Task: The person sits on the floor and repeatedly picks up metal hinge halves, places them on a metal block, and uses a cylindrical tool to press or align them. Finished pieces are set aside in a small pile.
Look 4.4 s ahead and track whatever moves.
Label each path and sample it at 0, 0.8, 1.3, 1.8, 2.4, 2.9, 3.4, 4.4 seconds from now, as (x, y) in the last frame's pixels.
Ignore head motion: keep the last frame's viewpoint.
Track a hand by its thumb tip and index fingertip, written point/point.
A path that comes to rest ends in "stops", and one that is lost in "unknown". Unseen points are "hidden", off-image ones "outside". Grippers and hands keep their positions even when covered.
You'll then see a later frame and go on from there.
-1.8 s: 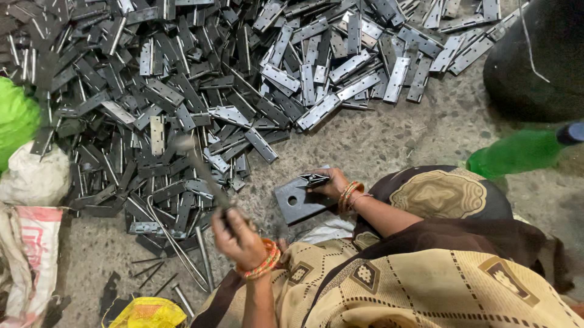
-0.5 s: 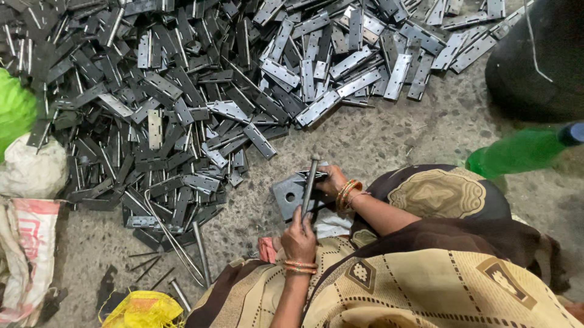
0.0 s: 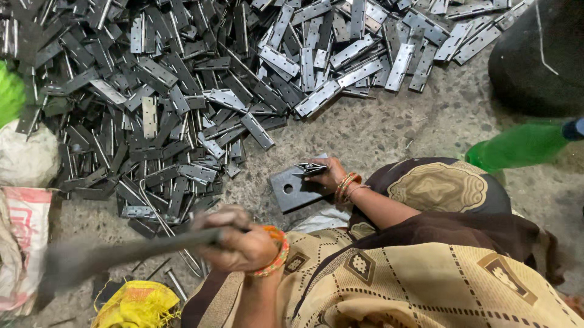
long steel bolt used as a hammer: (146, 248) (237, 206) (264, 170) (261, 186) (299, 185) (172, 256) (279, 180) (213, 247)
stack of metal hinges: (312, 169) (315, 169) (314, 171) (311, 175) (311, 179) (301, 179) (304, 174) (310, 178)
left hand: (224, 239)/(215, 214) (268, 218)/(262, 205) (273, 203)/(268, 191) (274, 215)/(267, 205) (301, 211)/(297, 203) (234, 253)/(222, 236) (283, 207)/(277, 195) (264, 242)/(254, 224)
right hand: (304, 179)/(302, 165) (309, 179)/(301, 165) (308, 179)/(304, 168) (310, 184)/(303, 172) (307, 189)/(299, 174) (294, 190)/(290, 174) (302, 185)/(296, 171) (302, 187)/(300, 176)

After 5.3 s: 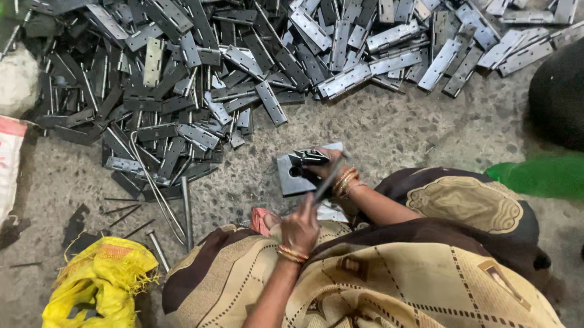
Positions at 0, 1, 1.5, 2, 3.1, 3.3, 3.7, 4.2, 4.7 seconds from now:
long steel bolt used as a hammer: (327, 184) (248, 165) (248, 163) (261, 172) (252, 183) stops
stack of metal hinges: (311, 158) (390, 106) outside hidden hidden hidden hidden hidden hidden
steel butt hinge: (271, 103) (271, 103) (271, 103) (271, 103) (269, 102) (280, 121) (243, 95) (311, 159) (322, 146)
left hand: (311, 200)/(305, 185) (249, 176)/(243, 178) (250, 174)/(242, 173) (261, 188)/(256, 188) (283, 121)/(270, 121) (286, 131)/(284, 132) (257, 131)/(246, 125) (311, 184)/(303, 176) (313, 169)/(316, 165)
right hand: (308, 169)/(309, 157) (389, 110)/(396, 96) outside unknown

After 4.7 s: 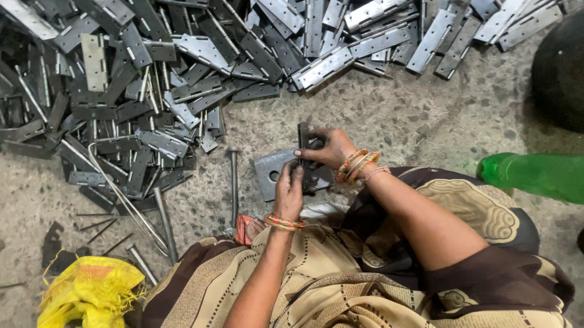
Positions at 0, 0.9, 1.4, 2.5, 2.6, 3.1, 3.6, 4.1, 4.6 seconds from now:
long steel bolt used as a hammer: (234, 187) (234, 187) (241, 176) (276, 159) (272, 158) (265, 163) (221, 141) (301, 159) (296, 173)
steel butt hinge: (304, 150) (318, 137) (303, 142) (297, 149) (296, 151) (298, 150) (306, 154) (311, 155) (326, 147)
left hand: (298, 167)/(302, 161) (294, 164)/(292, 159) (249, 192)/(238, 188) (274, 177)/(271, 168) (270, 175)/(267, 170) (267, 178)/(264, 170) (259, 173)/(250, 159) (302, 169)/(294, 175) (292, 184)/(291, 183)
right hand: (300, 155)/(308, 139) (315, 147)/(326, 127) (317, 135)/(307, 127) (306, 145)/(307, 137) (307, 145)/(307, 137) (315, 144)/(310, 131) (319, 151)/(321, 136) (324, 158)/(329, 122) (331, 150)/(343, 130)

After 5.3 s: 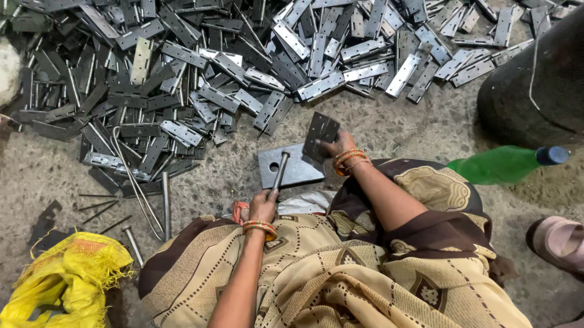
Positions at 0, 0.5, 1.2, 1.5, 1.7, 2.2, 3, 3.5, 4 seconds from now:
long steel bolt used as a hammer: (278, 178) (244, 103) (257, 96) (285, 127) (299, 151) (268, 161) (227, 173) (237, 171) (226, 191)
steel butt hinge: (320, 137) (305, 145) (307, 145) (305, 145) (312, 144) (306, 143) (344, 145) (347, 141) (347, 141)
left hand: (276, 189)/(274, 193) (250, 154)/(247, 146) (259, 143)/(257, 130) (280, 160)/(273, 145) (292, 168)/(289, 158) (247, 147)/(239, 122) (231, 185)/(230, 189) (244, 174)/(240, 170) (271, 128)/(253, 119)
right hand: (314, 145)/(323, 135) (304, 150)/(306, 141) (307, 150)/(308, 142) (306, 153)/(307, 144) (310, 151)/(308, 138) (308, 149)/(311, 145) (337, 145)/(347, 135) (349, 121)/(354, 103) (323, 143)/(322, 131)

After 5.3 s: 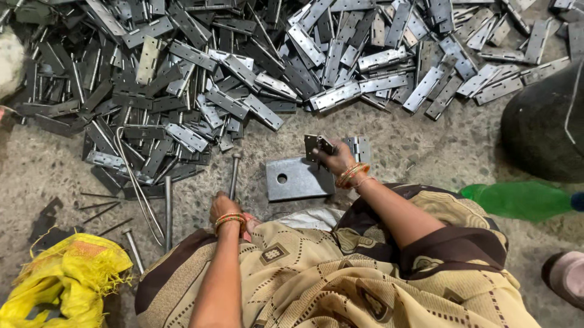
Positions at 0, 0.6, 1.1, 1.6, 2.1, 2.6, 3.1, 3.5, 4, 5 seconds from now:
long steel bolt used as a hammer: (233, 184) (244, 167) (315, 159) (309, 161) (303, 163) (206, 169) (276, 133) (306, 168) (238, 176) (229, 180)
steel butt hinge: (319, 148) (315, 149) (315, 153) (308, 153) (315, 157) (313, 155) (312, 157) (318, 159) (340, 145) (357, 151)
left hand: (232, 200)/(225, 197) (242, 176)/(240, 176) (300, 182)/(299, 166) (38, 194)/outside (286, 179)/(285, 167) (260, 183)/(251, 161) (274, 165)/(270, 151) (297, 181)/(291, 167) (241, 182)/(241, 183) (246, 176)/(238, 168)
right hand: (313, 149)/(312, 145) (311, 152)/(310, 140) (317, 154)/(313, 143) (307, 155)/(303, 143) (311, 160)/(305, 146) (313, 158)/(310, 148) (314, 159)/(309, 146) (314, 162)/(309, 147) (330, 136)/(339, 134) (365, 147)/(363, 130)

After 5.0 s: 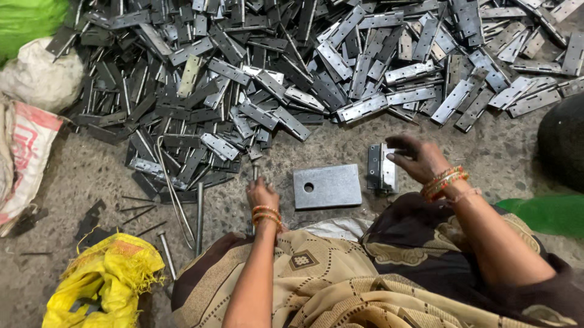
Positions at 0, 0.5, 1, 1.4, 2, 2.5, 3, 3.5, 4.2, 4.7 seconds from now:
steel butt hinge: (292, 124) (289, 118) (292, 133) (287, 136) (311, 177) (337, 169) (335, 172) (328, 177) (327, 186) (337, 164)
left hand: (270, 183)/(263, 176) (305, 132)/(276, 126) (290, 149)/(275, 138) (278, 148)/(274, 143) (305, 199)/(298, 191) (327, 191)/(323, 178) (319, 192)/(323, 189) (310, 190)/(316, 189) (310, 177)/(306, 174) (270, 174)/(266, 167)
right hand: (390, 158)/(388, 141) (359, 164)/(359, 152) (350, 170)/(350, 156) (340, 176)/(339, 167) (338, 180)/(338, 171) (323, 178)/(335, 169) (324, 187)/(324, 171) (330, 189)/(332, 183) (336, 194)/(333, 180) (335, 174)/(330, 162)

